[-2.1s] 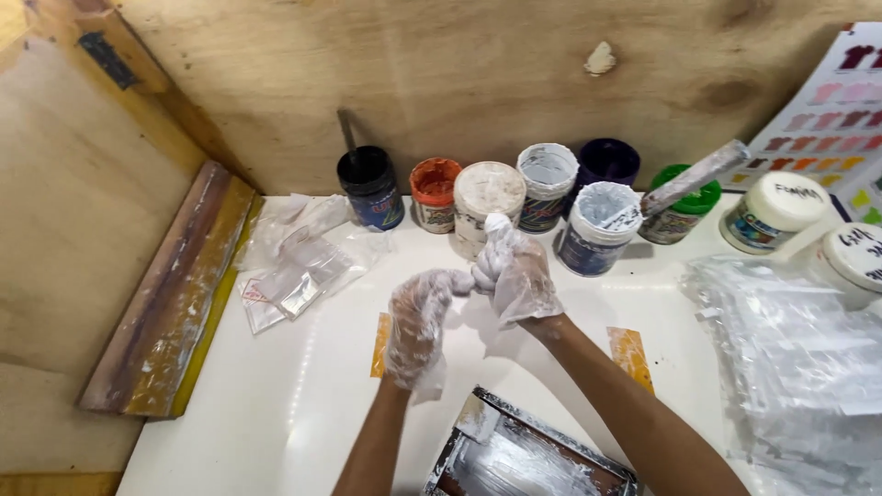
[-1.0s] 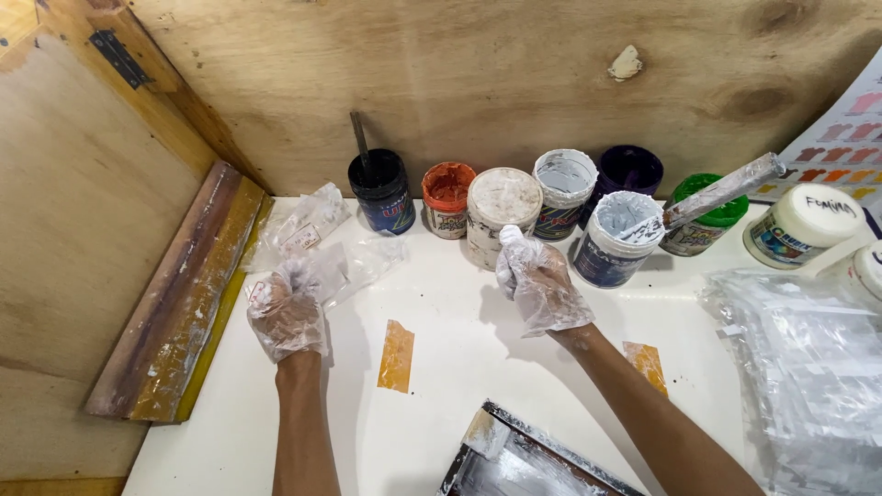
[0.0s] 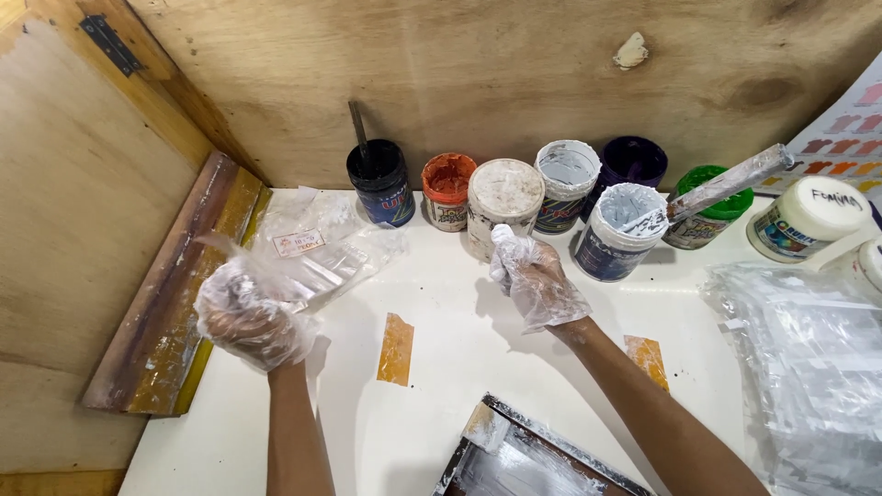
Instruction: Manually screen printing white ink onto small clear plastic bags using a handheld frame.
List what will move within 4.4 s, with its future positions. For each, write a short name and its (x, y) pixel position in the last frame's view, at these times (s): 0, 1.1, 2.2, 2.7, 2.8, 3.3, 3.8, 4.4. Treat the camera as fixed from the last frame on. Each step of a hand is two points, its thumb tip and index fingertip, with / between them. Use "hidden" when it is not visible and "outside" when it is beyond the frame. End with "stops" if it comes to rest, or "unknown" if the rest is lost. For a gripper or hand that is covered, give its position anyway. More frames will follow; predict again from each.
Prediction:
strip of clear plastic bags: (296, 269) (380, 254) (540, 192) (600, 190) (592, 189) (584, 212) (572, 260) (581, 295)
strip of clear plastic bags: (269, 269) (342, 262) (257, 284) (287, 300) (282, 290) (296, 326) stops
left hand: (230, 271)/(239, 267) (366, 265)/(351, 267) (203, 288)/(200, 290) (208, 293)/(183, 281) (226, 281)/(177, 289) (300, 263)/(286, 253) (546, 334)/(525, 243) (560, 260)/(551, 261)
right hand: (491, 247)/(489, 254) (420, 271)/(423, 270) (622, 175)/(617, 219) (670, 170)/(661, 205) (661, 168)/(647, 205) (649, 181)/(648, 188) (595, 262)/(597, 268) (668, 277)/(580, 232)

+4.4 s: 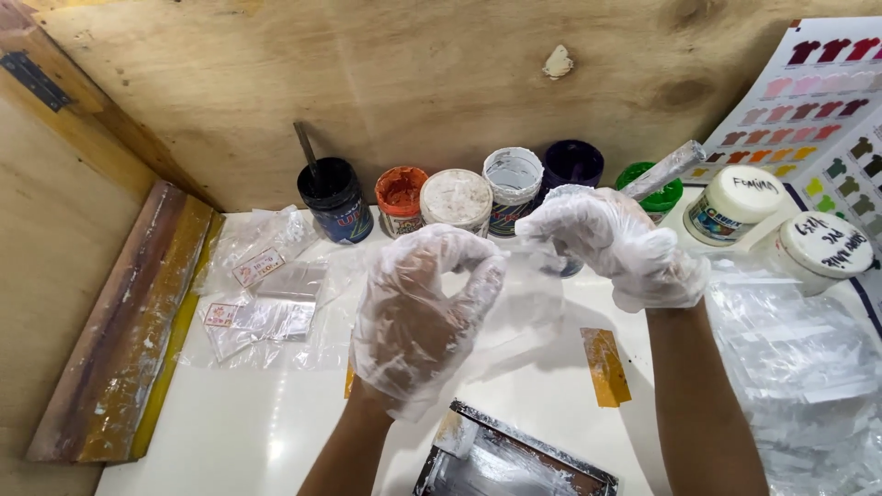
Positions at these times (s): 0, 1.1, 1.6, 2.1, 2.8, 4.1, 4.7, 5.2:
strip of clear plastic bags: (517, 289) (444, 344) (444, 345) (453, 339) (493, 334) (487, 363) stops
left hand: (499, 259)/(492, 260) (389, 301)/(380, 301) (379, 306)/(374, 305) (417, 315)/(414, 313) (401, 305)/(408, 329) (368, 372)/(365, 371) (385, 361)/(371, 341) (388, 365)/(364, 337)
right hand: (598, 266)/(521, 231) (532, 361)/(517, 328) (531, 347)/(520, 313) (486, 341)/(488, 299) (618, 384)/(538, 328) (568, 345)/(596, 284) (569, 340)/(584, 276) (573, 337)/(575, 281)

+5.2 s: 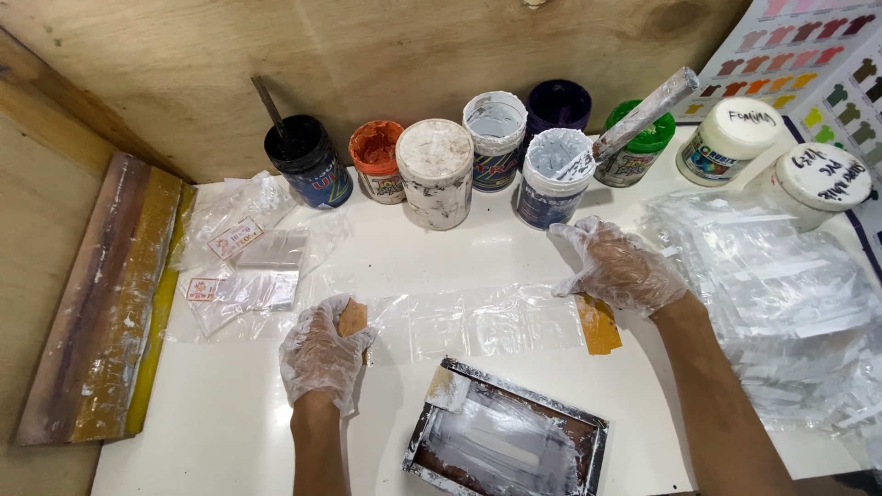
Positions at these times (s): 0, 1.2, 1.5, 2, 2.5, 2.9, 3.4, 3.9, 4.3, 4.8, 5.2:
ink-stained screen printing frame: (504, 434) (504, 434) (504, 434) (504, 434) (504, 434) (503, 438) (479, 381) (471, 291) (471, 295) (473, 292) (464, 298)
small squeegee: (446, 390) (446, 390) (446, 390) (446, 390) (446, 390) (444, 389) (453, 295) (490, 219) (485, 222) (484, 213) (471, 223)
strip of clear plastic bags: (471, 322) (464, 326) (419, 344) stops
left hand: (371, 330)/(345, 304) (356, 312)/(338, 311) (344, 296)/(352, 310) (388, 206)/(396, 212) (312, 240)/(331, 280) (308, 244)/(334, 278) (298, 249)/(314, 279) (387, 230)/(364, 261) (425, 247)/(420, 256) (417, 257)/(402, 273) (421, 252)/(400, 257)
right hand: (556, 291)/(558, 233) (566, 255)/(570, 238) (580, 207)/(580, 247) (435, 172)/(415, 188) (446, 322)/(444, 332) (475, 379)/(487, 372) (485, 309)/(497, 309) (506, 234)/(539, 238) (515, 228)/(527, 237) (524, 191)/(521, 190) (471, 213)/(491, 202)

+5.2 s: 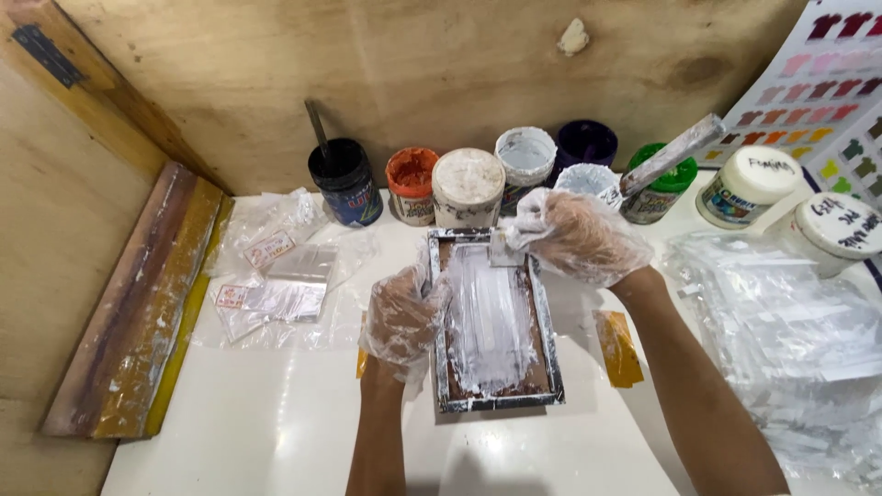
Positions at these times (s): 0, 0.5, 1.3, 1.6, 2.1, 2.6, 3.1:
ink-stained screen printing frame: (492, 320) (408, 319) (412, 350) (403, 350) stops
small squeegee: (507, 245) (558, 179) (567, 169) (562, 173) (547, 180) (534, 188) (457, 256)
left hand: (453, 271)/(432, 275) (324, 285)/(322, 306) (350, 316)/(337, 316) (349, 332)/(345, 320) (359, 324)/(349, 326) (363, 319)/(351, 333) (355, 322)/(349, 325)
right hand: (509, 234)/(528, 226) (534, 194)/(529, 197) (564, 167)/(572, 182) (575, 162)/(586, 179) (561, 169)/(578, 190) (550, 178)/(560, 186) (452, 243)/(452, 257)

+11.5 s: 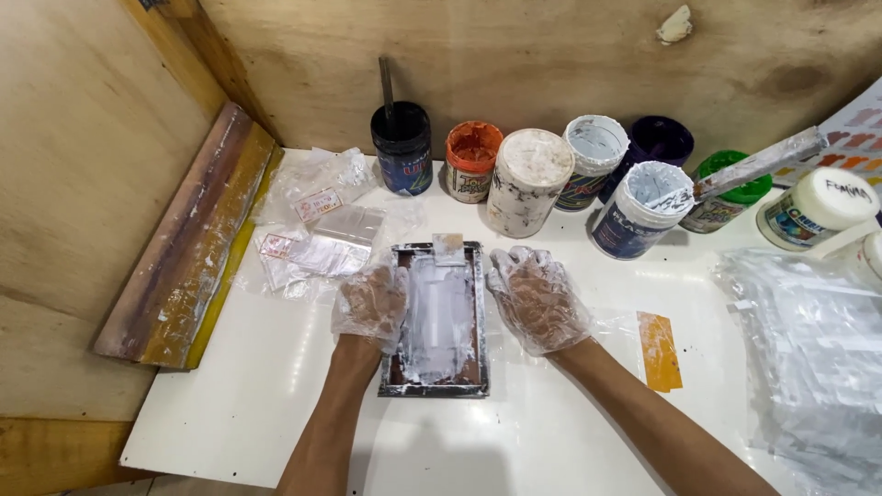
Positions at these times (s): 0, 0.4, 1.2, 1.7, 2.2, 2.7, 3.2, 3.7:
ink-stained screen printing frame: hidden (376, 294) (356, 286) (364, 289) (370, 290) (397, 299) (392, 298) (384, 295)
small squeegee: (448, 249) (369, 219) (337, 218) (344, 225) (352, 228) (386, 233) (378, 233) (368, 234)
strip of clear plastic bags: (517, 333) (517, 333) (517, 331) (510, 321) (510, 321) (521, 324) (535, 321) (534, 324)
right hand: (482, 291)/(491, 257) (494, 278)/(504, 249) (480, 306)/(485, 260) (485, 303)/(491, 295) (518, 280)/(482, 274) (614, 318)/(611, 299) (642, 317)/(654, 285) (663, 314)/(631, 300)

